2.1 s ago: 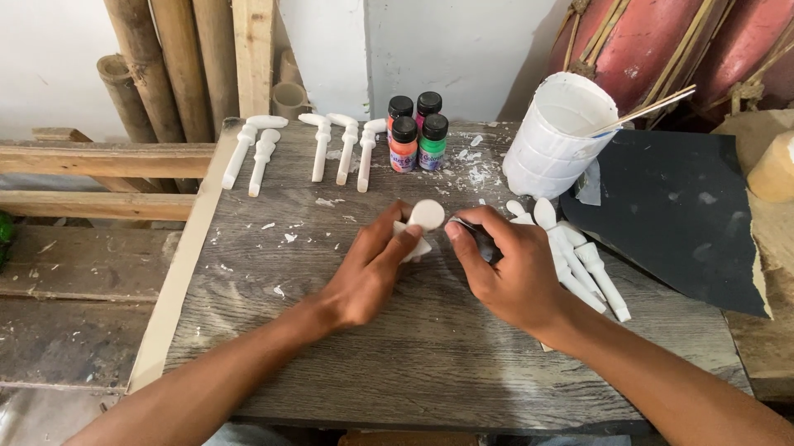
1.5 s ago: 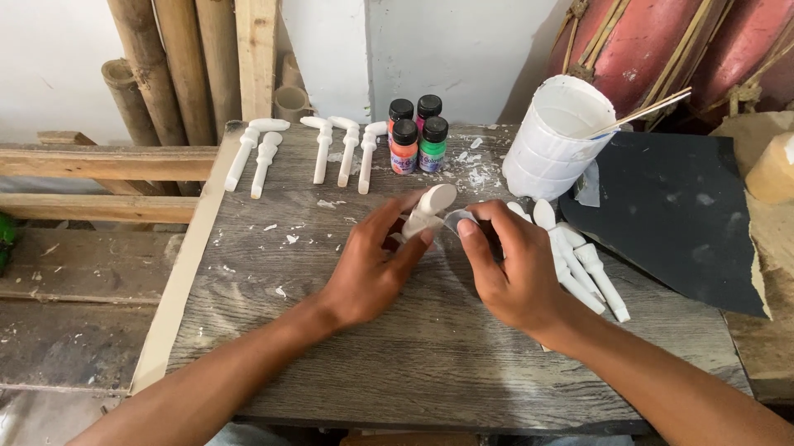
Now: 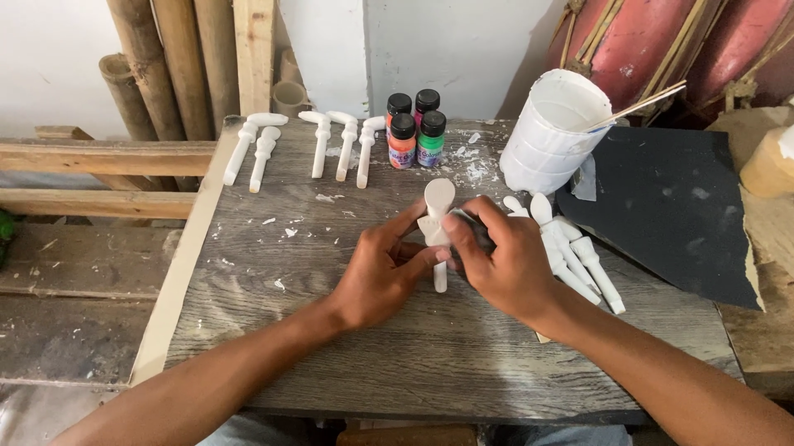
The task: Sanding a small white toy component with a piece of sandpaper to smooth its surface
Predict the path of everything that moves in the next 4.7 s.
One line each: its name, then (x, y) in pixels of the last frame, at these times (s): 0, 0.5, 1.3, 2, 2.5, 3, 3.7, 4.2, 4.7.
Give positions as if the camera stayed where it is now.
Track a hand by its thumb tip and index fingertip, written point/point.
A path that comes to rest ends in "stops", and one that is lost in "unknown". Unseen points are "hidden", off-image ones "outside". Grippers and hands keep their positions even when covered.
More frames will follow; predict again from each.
small folded gray sandpaper piece: (464, 225) (465, 224) (463, 227) (458, 224) (474, 206) (466, 220) (465, 225) (470, 215) (467, 229)
left hand: (448, 255)/(435, 195) (445, 251)/(439, 197) (452, 254)/(448, 204) (450, 259)/(447, 209) (440, 242)/(434, 196) (447, 250)/(445, 200) stops
right hand: (451, 220)/(458, 238) (446, 219)/(451, 237) (449, 223)/(454, 242) (457, 218)/(466, 240) (466, 206)/(468, 225) (459, 213)/(455, 225) (455, 228)/(459, 238) (463, 213)/(457, 231) (450, 231)/(454, 237)

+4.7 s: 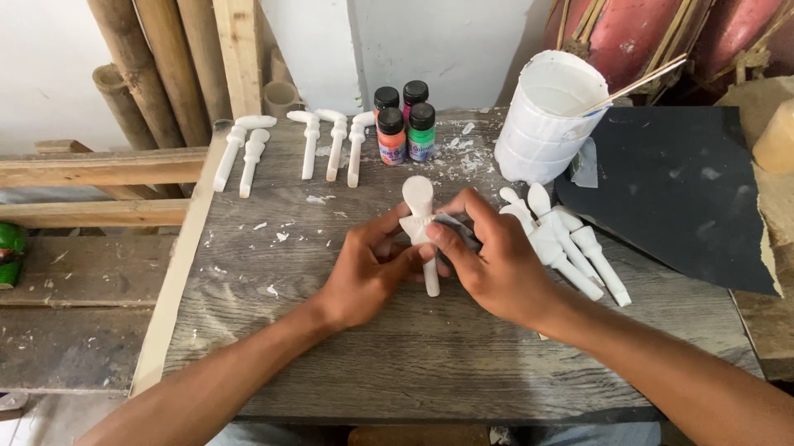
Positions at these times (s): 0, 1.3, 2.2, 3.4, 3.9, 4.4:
small folded gray sandpaper piece: (454, 228) (491, 198) (449, 249) (439, 231) (436, 225) (435, 238)
left hand: (434, 249)/(435, 202) (422, 230)/(422, 205) (402, 243)/(427, 209) (417, 254)/(434, 215) (410, 248)/(432, 213) (405, 243)/(427, 212)
right hand: (437, 232)/(441, 237) (457, 195)/(472, 209) (428, 238)/(442, 256) (431, 232)/(441, 237) (429, 225)/(443, 237) (421, 236)/(440, 247)

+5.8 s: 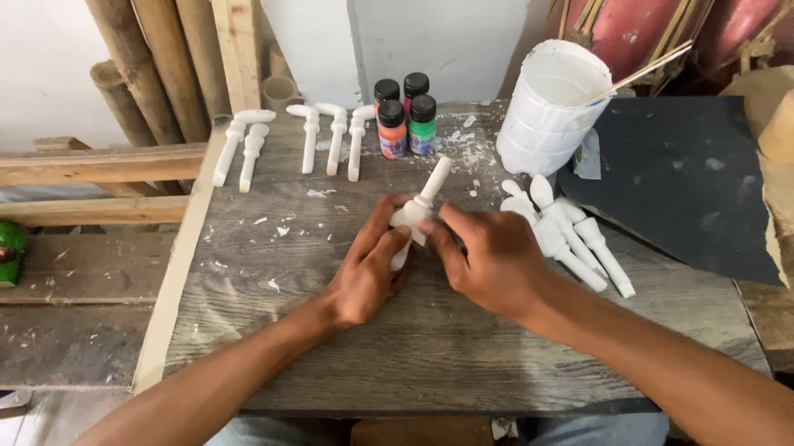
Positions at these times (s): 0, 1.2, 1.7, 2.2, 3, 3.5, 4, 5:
white carved toy figure with round head and stem: (413, 216) (410, 205) (427, 223) (422, 232) (419, 224) (418, 229) (417, 229) (421, 234)
small folded gray sandpaper piece: (442, 227) (449, 211) (458, 210) (458, 239) (454, 224) (455, 228) (451, 238) (454, 230)
left hand: (400, 228)/(428, 203) (420, 236)/(418, 191) (435, 256)/(437, 213) (428, 259)/(442, 221) (425, 252)/(443, 215) (427, 255)/(445, 221) (424, 257)/(443, 222) (427, 266)/(442, 232)
right hand: (426, 228)/(450, 243) (451, 202)/(445, 199) (441, 212)/(459, 210) (431, 233)/(449, 231) (433, 214)/(449, 217) (429, 223)/(440, 223) (424, 233)/(436, 234) (428, 227)/(439, 227)

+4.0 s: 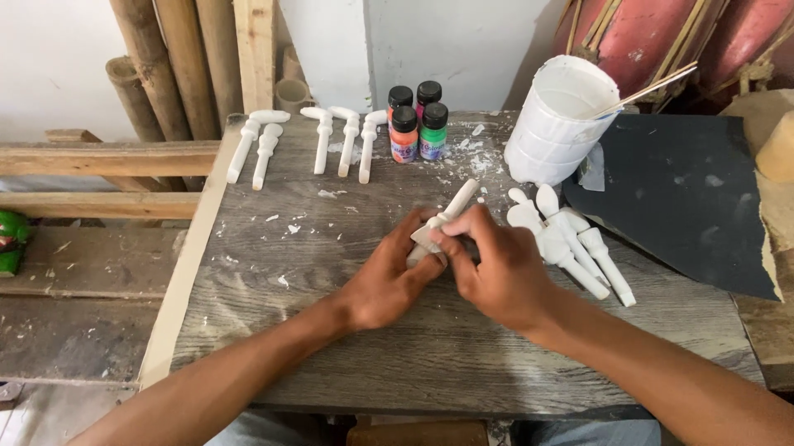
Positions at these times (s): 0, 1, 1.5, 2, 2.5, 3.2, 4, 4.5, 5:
small folded gray sandpaper piece: (463, 242) (466, 235) (465, 226) (472, 231) (457, 247) (459, 247) (469, 233) (474, 220) (464, 208)
left hand: (435, 260)/(454, 227) (438, 269)/(452, 237) (437, 261)/(452, 228) (440, 267)/(453, 238) (440, 266)/(457, 234) (440, 262)/(457, 233) (443, 265)/(462, 230) (440, 264)/(459, 227) (441, 235)/(460, 217)
right hand: (437, 236)/(449, 237) (441, 231)/(452, 231) (445, 220)/(459, 223) (449, 221)/(460, 224) (432, 242)/(441, 236) (431, 240)/(444, 238) (445, 226)/(459, 225) (459, 211)/(466, 213) (469, 204)/(479, 204)

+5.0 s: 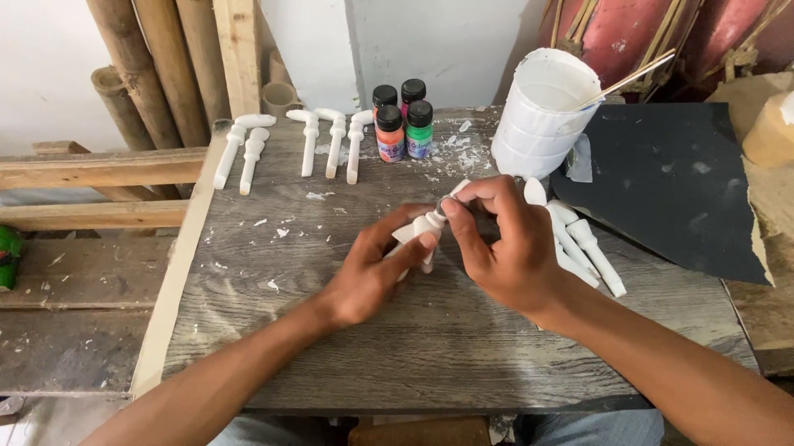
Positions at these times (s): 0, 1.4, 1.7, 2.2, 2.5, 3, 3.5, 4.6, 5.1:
small folded gray sandpaper piece: (447, 206) (453, 238) (451, 224) (456, 227) (452, 240) (450, 238) (453, 233) (461, 210) (459, 222)
left hand: (426, 234)/(445, 215) (429, 257)/(430, 220) (425, 252)/(423, 219) (429, 252)/(423, 218) (428, 256)/(422, 222) (422, 255)/(423, 221) (425, 255)/(429, 218) (422, 245)/(433, 192) (432, 242)/(430, 198)
right hand: (452, 201)/(461, 201) (425, 232)/(440, 231) (431, 215)/(442, 216) (431, 218)/(444, 220) (423, 236)/(432, 234) (425, 234)/(430, 232) (428, 226)/(440, 225) (442, 205)/(456, 208) (436, 216)/(446, 214)

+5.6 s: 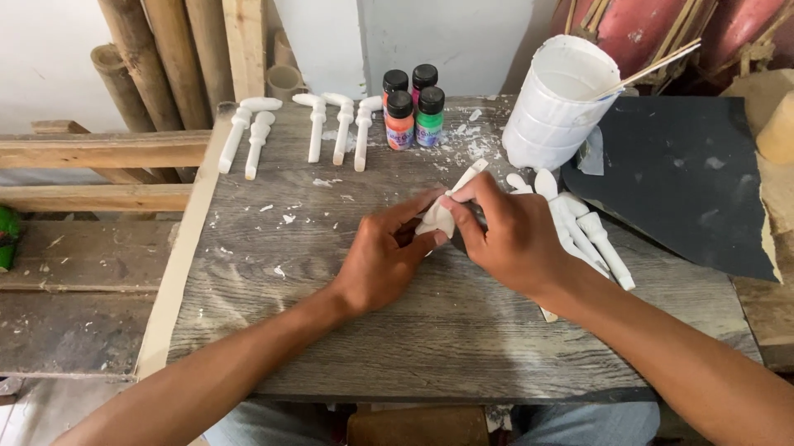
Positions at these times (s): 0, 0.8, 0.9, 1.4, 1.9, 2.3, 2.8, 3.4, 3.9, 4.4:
right hand: (452, 203)/(462, 202) (447, 217)/(463, 208) (435, 225)/(447, 218) (444, 215)/(454, 212) (441, 210)/(454, 209) (440, 215)/(448, 214) (442, 213)/(454, 216) (434, 218)/(447, 218) (445, 210)/(459, 206) (448, 196)/(461, 195)

